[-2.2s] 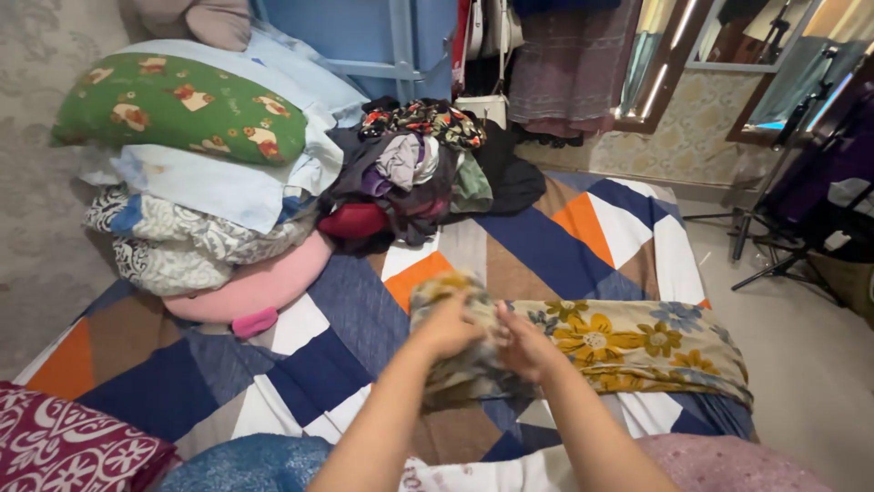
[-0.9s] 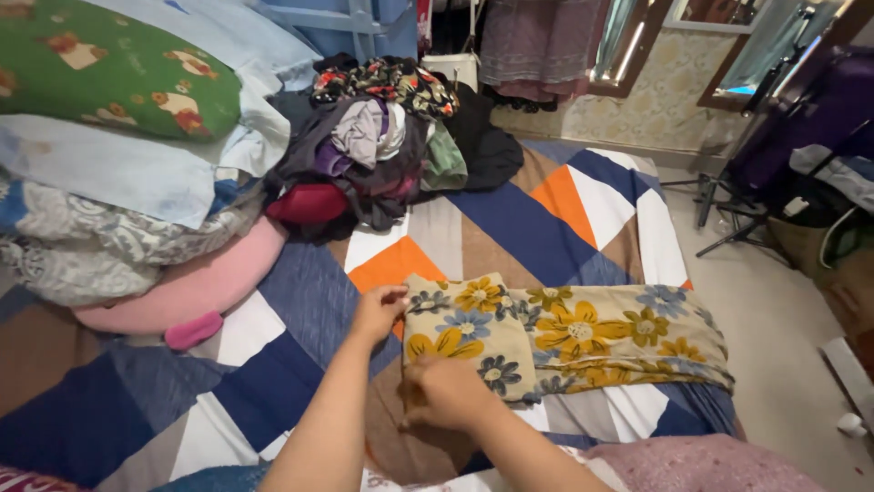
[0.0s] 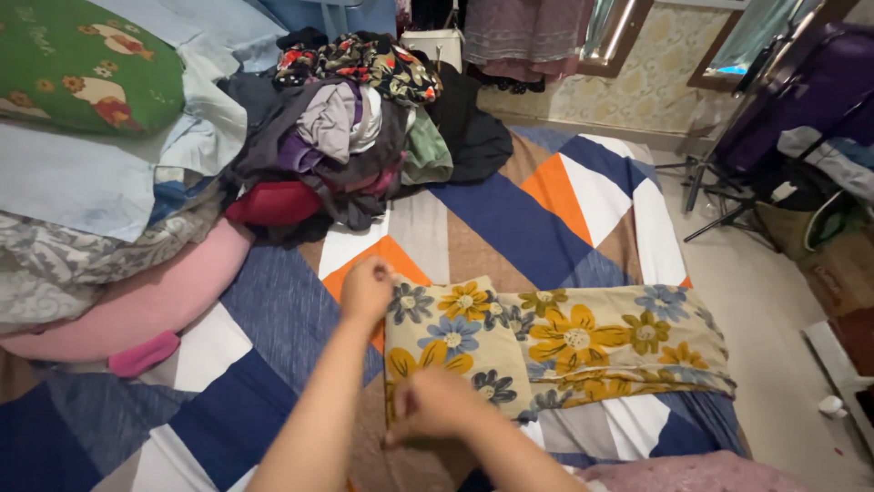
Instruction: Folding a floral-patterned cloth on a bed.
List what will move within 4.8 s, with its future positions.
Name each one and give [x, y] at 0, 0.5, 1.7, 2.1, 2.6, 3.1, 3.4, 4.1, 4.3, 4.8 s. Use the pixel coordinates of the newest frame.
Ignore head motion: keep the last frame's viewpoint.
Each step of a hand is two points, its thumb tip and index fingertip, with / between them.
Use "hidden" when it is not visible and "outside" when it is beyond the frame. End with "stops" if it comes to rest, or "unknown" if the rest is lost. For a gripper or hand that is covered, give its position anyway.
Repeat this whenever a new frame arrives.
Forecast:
beige floral-patterned cloth: [553, 348] [561, 353] [554, 340] [549, 342] [539, 346] [539, 353] [526, 352] [513, 347] [526, 354] [519, 349]
left hand: [395, 278]/[391, 277] [443, 320]/[420, 283] [414, 348]/[408, 340] [395, 344]/[392, 328] [342, 344]/[326, 334] [432, 371]/[405, 326] [433, 369]/[406, 324] [442, 362]/[401, 315] [382, 342]/[332, 323] [327, 328]/[330, 319]
right hand: [396, 435]/[408, 418] [455, 326]/[482, 293] [468, 364]/[490, 322] [476, 358]/[504, 314] [465, 356]/[490, 319] [524, 383]/[546, 324] [606, 368]/[603, 319] [583, 381]/[586, 316] [621, 378]/[634, 337] [525, 367]/[522, 310]

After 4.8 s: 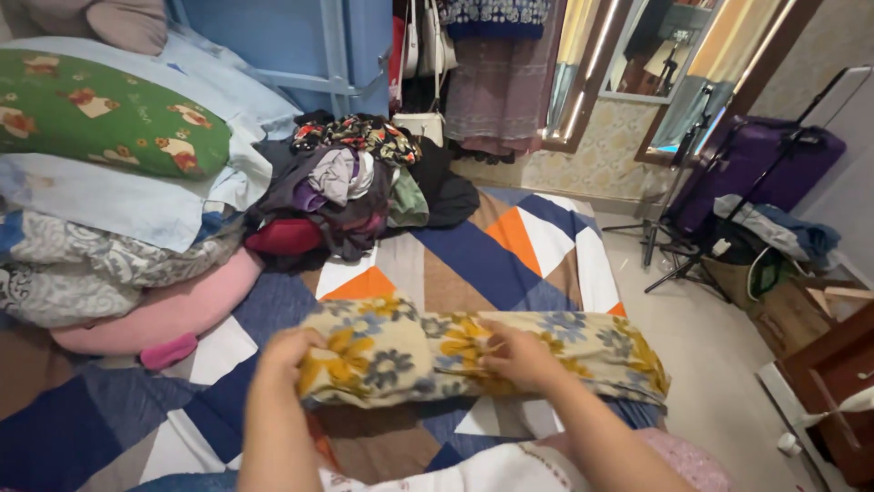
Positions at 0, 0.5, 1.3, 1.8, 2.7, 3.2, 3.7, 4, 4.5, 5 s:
beige floral-patterned cloth: [481, 355] [502, 349] [507, 359] [506, 366] [471, 362] [473, 354] [461, 352] [468, 352] [463, 352] [457, 353]
left hand: [320, 342]/[323, 336] [416, 320]/[407, 306] [425, 340]/[406, 314] [391, 348]/[365, 346] [365, 360]/[343, 354] [448, 341]/[437, 311] [444, 358]/[434, 324] stops
right hand: [482, 364]/[480, 320] [467, 310]/[450, 320] [462, 352]/[467, 316] [452, 363]/[469, 321] [574, 376]/[590, 387] [497, 350]/[498, 316] [550, 363]/[549, 327] [505, 353]/[503, 342] [568, 334]/[575, 324] [553, 359]/[564, 317]

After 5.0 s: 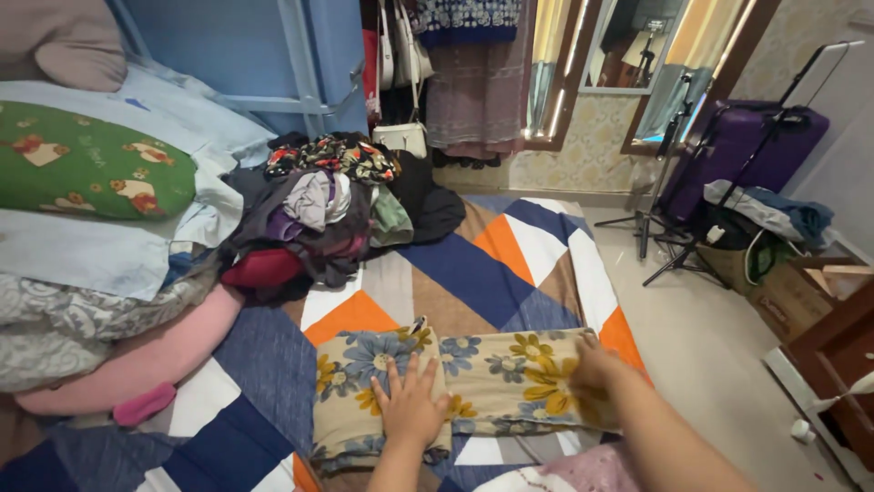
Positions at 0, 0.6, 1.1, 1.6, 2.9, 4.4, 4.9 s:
beige floral-patterned cloth: [462, 387] [466, 388] [473, 394] [473, 393] [531, 377] [531, 384] [546, 380]
left hand: [447, 397]/[433, 358] [447, 399]/[433, 360] [442, 382]/[426, 353] [350, 400]/[334, 403] [501, 400]/[494, 361] [477, 381]/[453, 369] [500, 378]/[466, 353]
right hand: [567, 384]/[574, 336] [565, 362]/[574, 335] [538, 400]/[523, 354] [528, 374]/[524, 343] [531, 373]/[545, 331] [545, 362]/[552, 363] [571, 357]/[562, 353]

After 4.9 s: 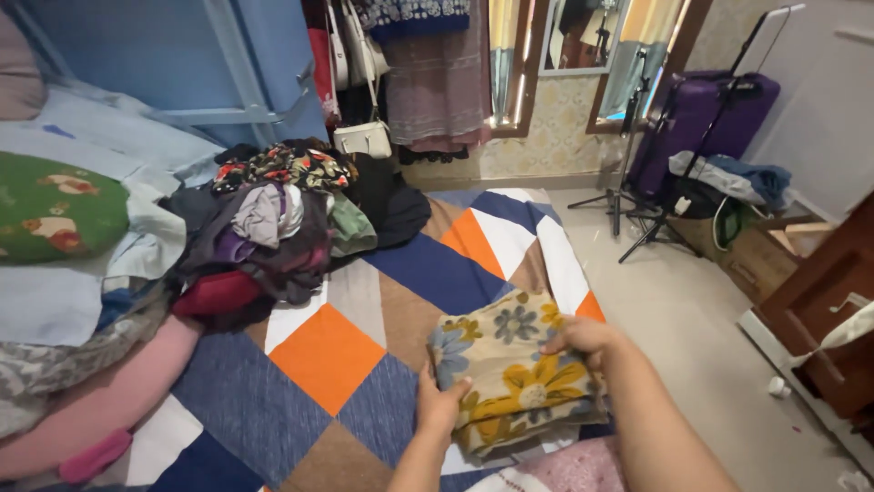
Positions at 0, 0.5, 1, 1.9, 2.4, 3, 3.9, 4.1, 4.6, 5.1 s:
beige floral-patterned cloth: [516, 374] [537, 375] [512, 376] [453, 368] [446, 385] [434, 348] [384, 367] [393, 365] [393, 395] [356, 420]
left hand: [470, 378]/[436, 355] [501, 363]/[465, 327] [457, 342]/[447, 326] [353, 354]/[349, 321] [333, 383]/[309, 374] [390, 392]/[363, 338] [152, 388]/[147, 387] [139, 397]/[138, 394] [293, 432]/[266, 386] [4, 484]/outside
right hand: [539, 349]/[530, 345] [555, 336]/[576, 286] [520, 332]/[518, 313] [598, 319]/[589, 311] [555, 376]/[571, 345] [543, 333]/[584, 290] [542, 313]/[541, 308] [572, 295]/[569, 291] [534, 338]/[551, 286] [521, 359]/[528, 303]

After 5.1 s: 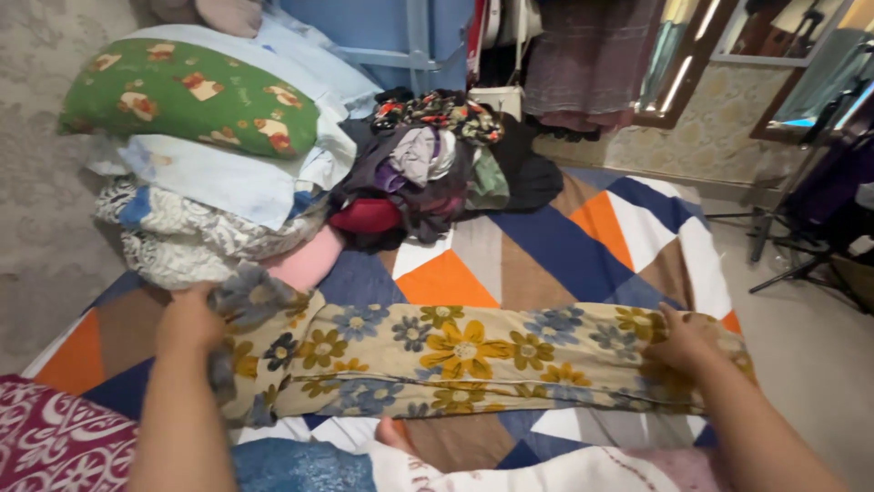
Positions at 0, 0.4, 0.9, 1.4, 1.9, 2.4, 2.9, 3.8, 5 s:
beige floral-patterned cloth: [471, 358] [461, 356] [435, 353] [433, 359] [413, 358] [414, 360] [409, 360] [467, 362] [453, 365]
left hand: [215, 317]/[215, 285] [329, 322]/[327, 300] [288, 313]/[293, 298] [340, 320]/[340, 302] [587, 311]/[617, 328] [557, 319]/[533, 317] [607, 360]/[593, 324] [547, 301]/[590, 322] [586, 384]/[557, 354]
right hand: [639, 354]/[660, 301] [649, 345]/[666, 294] [672, 342]/[685, 289] [692, 365]/[682, 347] [687, 270]/[664, 265] [609, 327]/[610, 317] [601, 354]/[600, 345] [602, 334]/[597, 338] [560, 314]/[566, 299]

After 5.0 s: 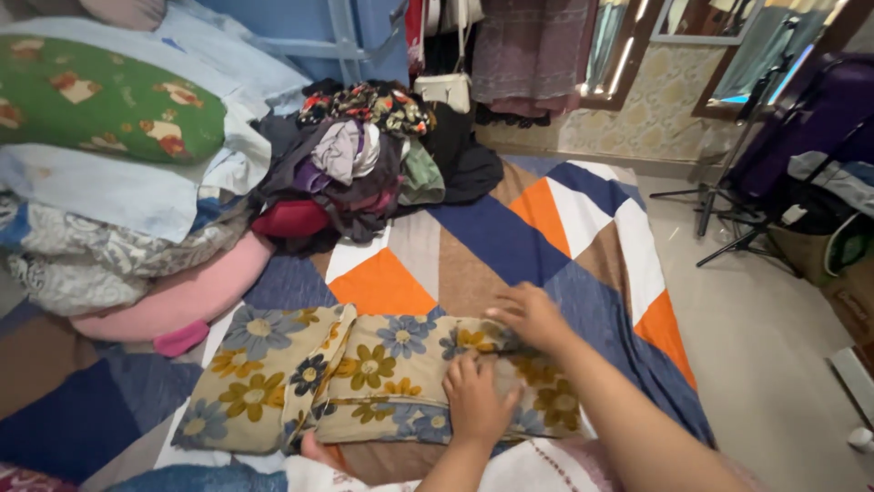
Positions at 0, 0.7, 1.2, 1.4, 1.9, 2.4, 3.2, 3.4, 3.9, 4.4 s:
beige floral-patterned cloth: [382, 377] [378, 389] [384, 385] [378, 376] [382, 382] [390, 385] [419, 364] [511, 365] [475, 374] [378, 376]
left hand: [520, 384]/[490, 355] [461, 380]/[453, 360] [510, 390]/[506, 361] [518, 409]/[498, 367] [469, 373]/[453, 365] [513, 376]/[518, 360] [442, 368]/[413, 329] [422, 410]/[406, 367] [333, 377]/[339, 342] [430, 340]/[410, 337]
right hand: [491, 313]/[498, 296] [459, 321]/[471, 302] [468, 302]/[472, 281] [458, 330]/[460, 299] [461, 320]/[480, 320] [508, 297]/[519, 300] [571, 344]/[570, 346] [670, 347]/[658, 328] [613, 325]/[636, 294] [569, 353]/[593, 377]

